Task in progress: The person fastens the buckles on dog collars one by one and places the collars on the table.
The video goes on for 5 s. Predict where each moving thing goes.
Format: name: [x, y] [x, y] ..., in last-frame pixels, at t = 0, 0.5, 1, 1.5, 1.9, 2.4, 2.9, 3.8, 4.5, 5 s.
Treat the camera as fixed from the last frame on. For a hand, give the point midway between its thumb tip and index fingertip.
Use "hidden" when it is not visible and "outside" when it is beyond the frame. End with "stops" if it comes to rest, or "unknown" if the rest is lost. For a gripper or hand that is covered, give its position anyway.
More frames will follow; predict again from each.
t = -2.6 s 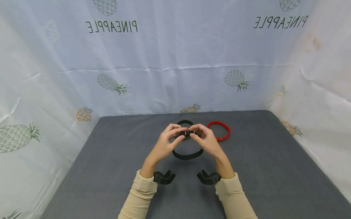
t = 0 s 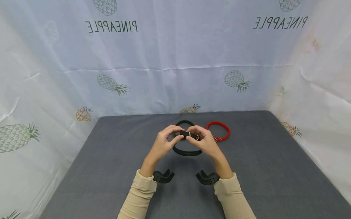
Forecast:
left hand: [184, 136] [182, 134] [175, 130] [175, 128] [185, 135] [187, 136] [186, 136] [187, 138] [183, 133] [183, 133]
right hand: [187, 136] [187, 136] [189, 136] [190, 134] [188, 133] [188, 133] [187, 134] [188, 135] [194, 129] [194, 129]

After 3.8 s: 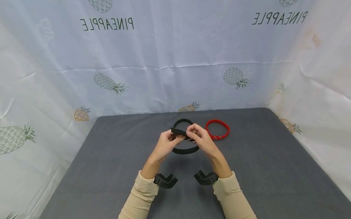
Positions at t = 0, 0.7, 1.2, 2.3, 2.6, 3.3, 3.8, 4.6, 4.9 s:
right hand: [187, 134] [193, 129] [193, 128] [192, 131] [191, 132] [191, 135] [190, 137] [190, 132] [190, 136]

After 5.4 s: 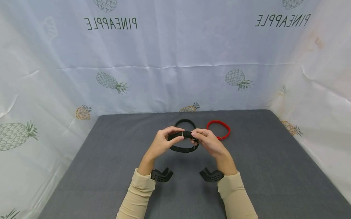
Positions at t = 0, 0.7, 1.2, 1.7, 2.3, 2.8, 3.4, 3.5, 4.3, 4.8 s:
black dog collar: [183, 141] [182, 139] [181, 138] [184, 136] [182, 133] [177, 130] [161, 129] [160, 129] [155, 126] [155, 129]
left hand: [184, 136] [181, 133] [178, 129] [179, 130] [168, 126] [155, 133] [154, 150] [154, 152] [152, 155] [152, 156]
right hand: [191, 137] [194, 134] [194, 137] [197, 135] [194, 133] [185, 130] [167, 134] [165, 134] [156, 134] [155, 136]

